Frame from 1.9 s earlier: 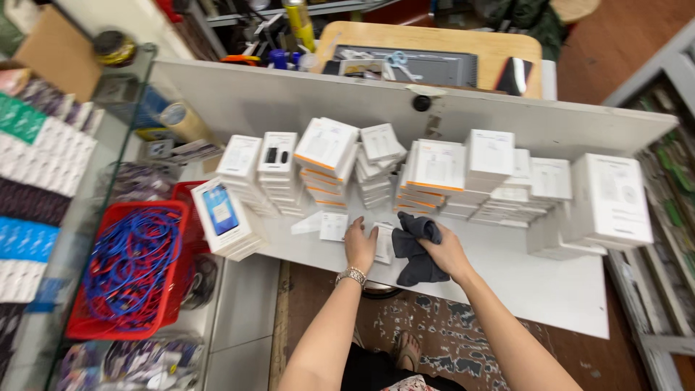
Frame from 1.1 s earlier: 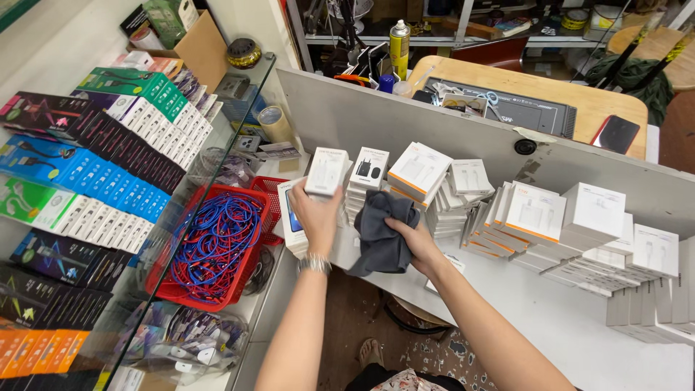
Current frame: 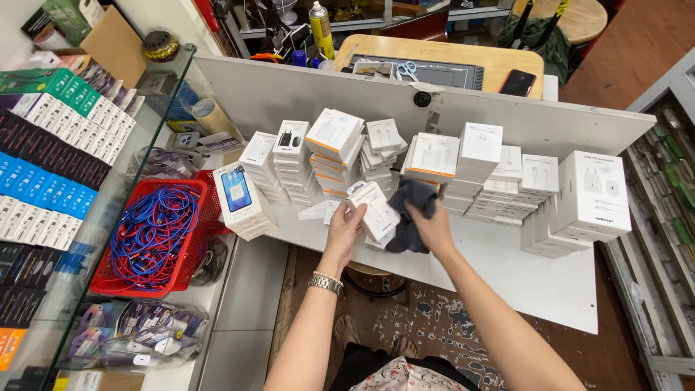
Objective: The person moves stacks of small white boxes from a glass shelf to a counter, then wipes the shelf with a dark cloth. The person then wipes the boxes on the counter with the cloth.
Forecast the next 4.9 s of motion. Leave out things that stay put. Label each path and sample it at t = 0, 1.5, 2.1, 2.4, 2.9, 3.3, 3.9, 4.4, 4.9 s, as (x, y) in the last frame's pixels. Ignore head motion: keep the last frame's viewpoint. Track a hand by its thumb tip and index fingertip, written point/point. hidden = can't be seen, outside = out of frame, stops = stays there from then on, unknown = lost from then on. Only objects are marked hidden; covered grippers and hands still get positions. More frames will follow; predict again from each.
dark grey cloth: (412, 215) (413, 209) (400, 233) (431, 255) (426, 252) (357, 218) (319, 221) (360, 231) (418, 226)
small white charger box: (374, 211) (386, 205) (376, 212) (385, 226) (390, 228) (384, 231) (372, 238) stops
small white charger box: (258, 149) (258, 149) (258, 149) (258, 149) (258, 149) (258, 149) (262, 160) (330, 220) (386, 232)
left hand: (366, 207)/(367, 198) (385, 199)/(383, 190) (369, 207)/(368, 207) (381, 214)/(371, 212) (388, 215)/(378, 209) (309, 189)/(307, 189) (280, 175)/(251, 167) (334, 220)/(332, 208) (399, 237)/(391, 219)
right hand: (405, 203)/(410, 194) (411, 195)/(408, 190) (402, 244)/(408, 218) (434, 234)/(434, 236) (430, 230)/(430, 232) (358, 199)/(358, 199) (320, 197)/(322, 197) (348, 221)/(352, 211) (408, 221)/(417, 208)

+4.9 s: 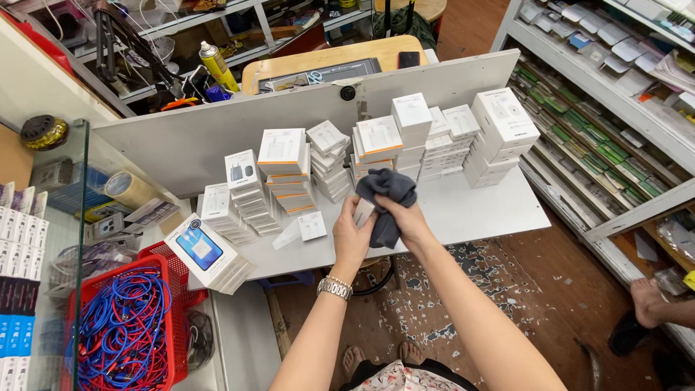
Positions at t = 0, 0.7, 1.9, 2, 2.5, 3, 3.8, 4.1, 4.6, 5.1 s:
dark grey cloth: (387, 201) (381, 205) (400, 220) (405, 217) (423, 221) (423, 221) (410, 224) (351, 259) (287, 253) (286, 235)
small white charger box: (364, 212) (367, 214) (343, 198) (339, 206) (358, 210) (357, 210) (334, 207) stops
left hand: (376, 215)/(362, 201) (361, 222)/(360, 202) (333, 198)/(332, 194) (330, 206)/(329, 200) (355, 220)/(348, 220) (353, 228)/(358, 231) (340, 228)/(329, 223) (336, 234)/(345, 236) (245, 225)/(217, 229) (247, 212)/(216, 216)
right hand: (378, 197)/(380, 184) (376, 203)/(371, 191) (405, 232)/(397, 206) (408, 229)/(404, 204) (370, 233)/(373, 220) (367, 234)/(368, 234) (412, 242)/(422, 221) (352, 238)/(362, 241) (289, 244)/(301, 234) (285, 229)/(297, 223)

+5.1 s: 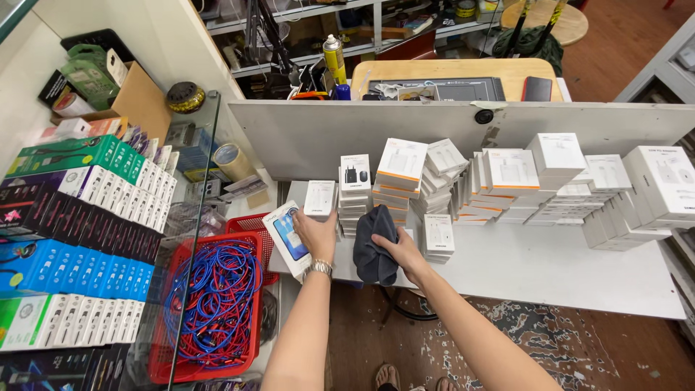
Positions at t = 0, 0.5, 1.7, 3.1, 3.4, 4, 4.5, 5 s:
dark grey cloth: (376, 245) (393, 254) (500, 231) (483, 233) (478, 224) (459, 230) (483, 249) (491, 260)
small white charger box: (319, 198) (369, 241) (471, 245) (485, 253) (466, 245) (430, 219) (414, 230) (421, 225)
left hand: (334, 210)/(304, 207) (372, 264)/(352, 245) (466, 259)/(455, 230) (468, 260)/(473, 240) (463, 240)/(450, 228) (422, 218)/(416, 212) (403, 225)/(394, 225) (412, 222)/(399, 222)
right hand: (373, 237)/(382, 232) (381, 246)/(391, 232) (499, 220)/(500, 212) (490, 229)/(486, 209) (487, 221)/(491, 212) (464, 240)/(482, 217) (453, 236)/(456, 226) (428, 236)/(435, 222)

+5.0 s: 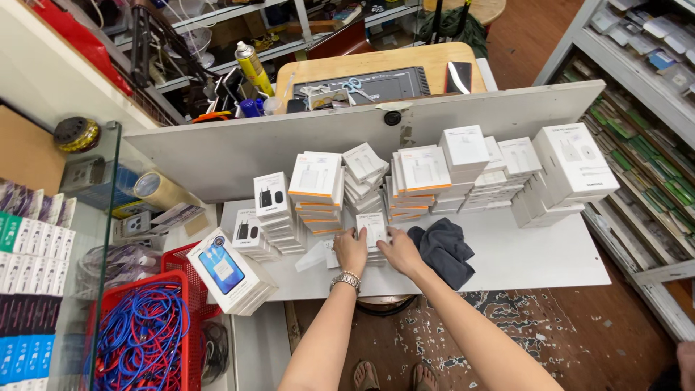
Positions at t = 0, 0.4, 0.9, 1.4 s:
white box with black charger picture: (270, 193) (270, 193) (274, 202) (287, 242)
left hand: (365, 227)/(353, 228) (295, 231)/(294, 229) (272, 212)/(270, 208) (297, 257)/(289, 253)
right hand: (378, 241)/(386, 226) (331, 238)/(330, 235) (297, 231)/(304, 210) (326, 240)/(327, 237)

